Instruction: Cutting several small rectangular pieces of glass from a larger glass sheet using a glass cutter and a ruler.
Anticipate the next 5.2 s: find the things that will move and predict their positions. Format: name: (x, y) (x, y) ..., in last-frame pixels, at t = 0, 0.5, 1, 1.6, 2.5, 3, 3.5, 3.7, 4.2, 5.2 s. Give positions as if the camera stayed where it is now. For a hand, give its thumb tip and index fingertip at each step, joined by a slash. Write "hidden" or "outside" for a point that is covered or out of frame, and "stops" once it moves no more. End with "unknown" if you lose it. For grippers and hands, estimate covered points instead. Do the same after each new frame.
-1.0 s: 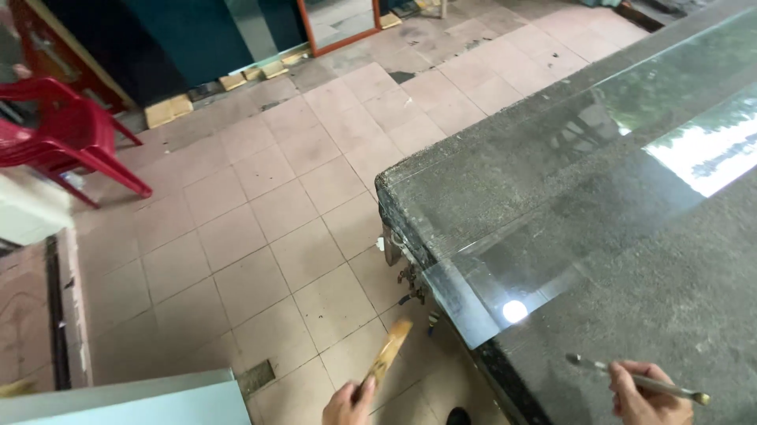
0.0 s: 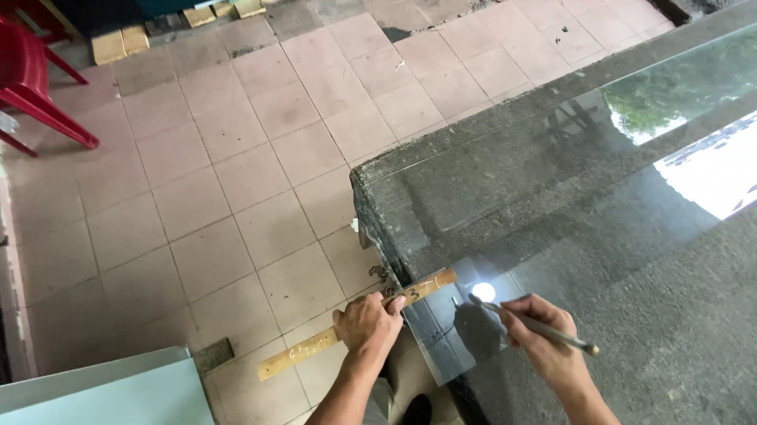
wooden ruler: (358, 323) (358, 321) (359, 325) (381, 378) (366, 339) (540, 408) (355, 353) (360, 317) (363, 311) (386, 386)
metal glass cutter with brass end: (532, 323) (503, 281) (494, 286) (527, 349) outside outside outside (563, 369) (497, 274) (533, 365)
small rectangular glass piece: hidden hidden hidden hidden (388, 304) (562, 399) outside stops
left hand: (399, 297)/(382, 311) (398, 298)/(383, 315) (400, 298)/(383, 311) (423, 352)/(406, 365) (387, 322)/(381, 324) (556, 420)/(547, 409) (395, 316)/(381, 335) (400, 290)/(382, 300) (408, 289)/(385, 301) (433, 359)/(412, 376)
right hand: (506, 315)/(502, 313) (479, 275)/(481, 278) (472, 279)/(484, 284) (501, 338)/(512, 339) outside outside (593, 419)/(596, 424) (531, 345)/(535, 355) (473, 266)/(483, 270) (509, 351)/(520, 355)

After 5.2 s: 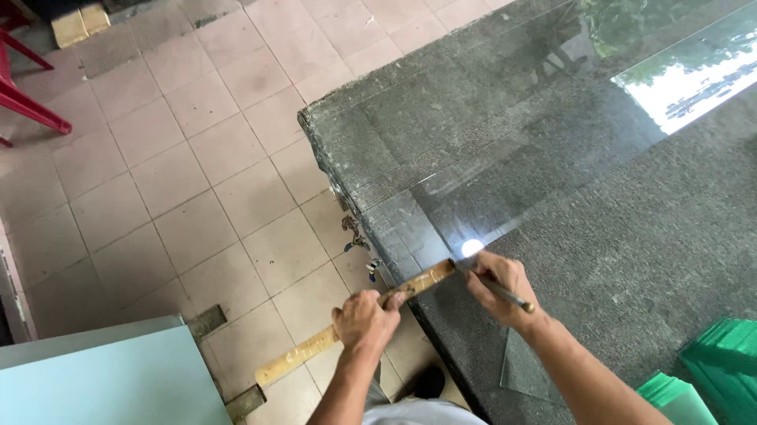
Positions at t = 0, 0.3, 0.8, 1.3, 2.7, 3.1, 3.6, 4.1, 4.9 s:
wooden ruler: (357, 321) (366, 309) (323, 311) (504, 344) (335, 255) (339, 261) (358, 310) (380, 279) (436, 315)
metal glass cutter with brass end: (494, 287) (508, 325) (558, 397) (629, 371) (453, 203) (459, 212) (490, 267) (540, 343) (610, 389)
small rectangular glass piece: hidden (392, 284) (343, 293) (536, 356) (520, 345) stops
small rectangular glass piece: hidden hidden hidden hidden hidden hidden hidden (396, 252) (459, 300)
left hand: (401, 293)/(383, 311) (396, 290)/(375, 302) (338, 294)/(337, 294) (525, 351)/(518, 343) (374, 225)/(356, 247) (377, 233)/(359, 250) (398, 279)/(380, 298) (403, 251)/(385, 257) (457, 320)/(449, 304)
right hand: (471, 276)/(483, 280) (491, 312)/(500, 314) (549, 391)/(553, 397) (627, 375)/(633, 386) (433, 198)/(444, 201) (439, 207)/(450, 209) (468, 258)/(479, 261) (507, 322)/(516, 327) (606, 396)/(613, 402)

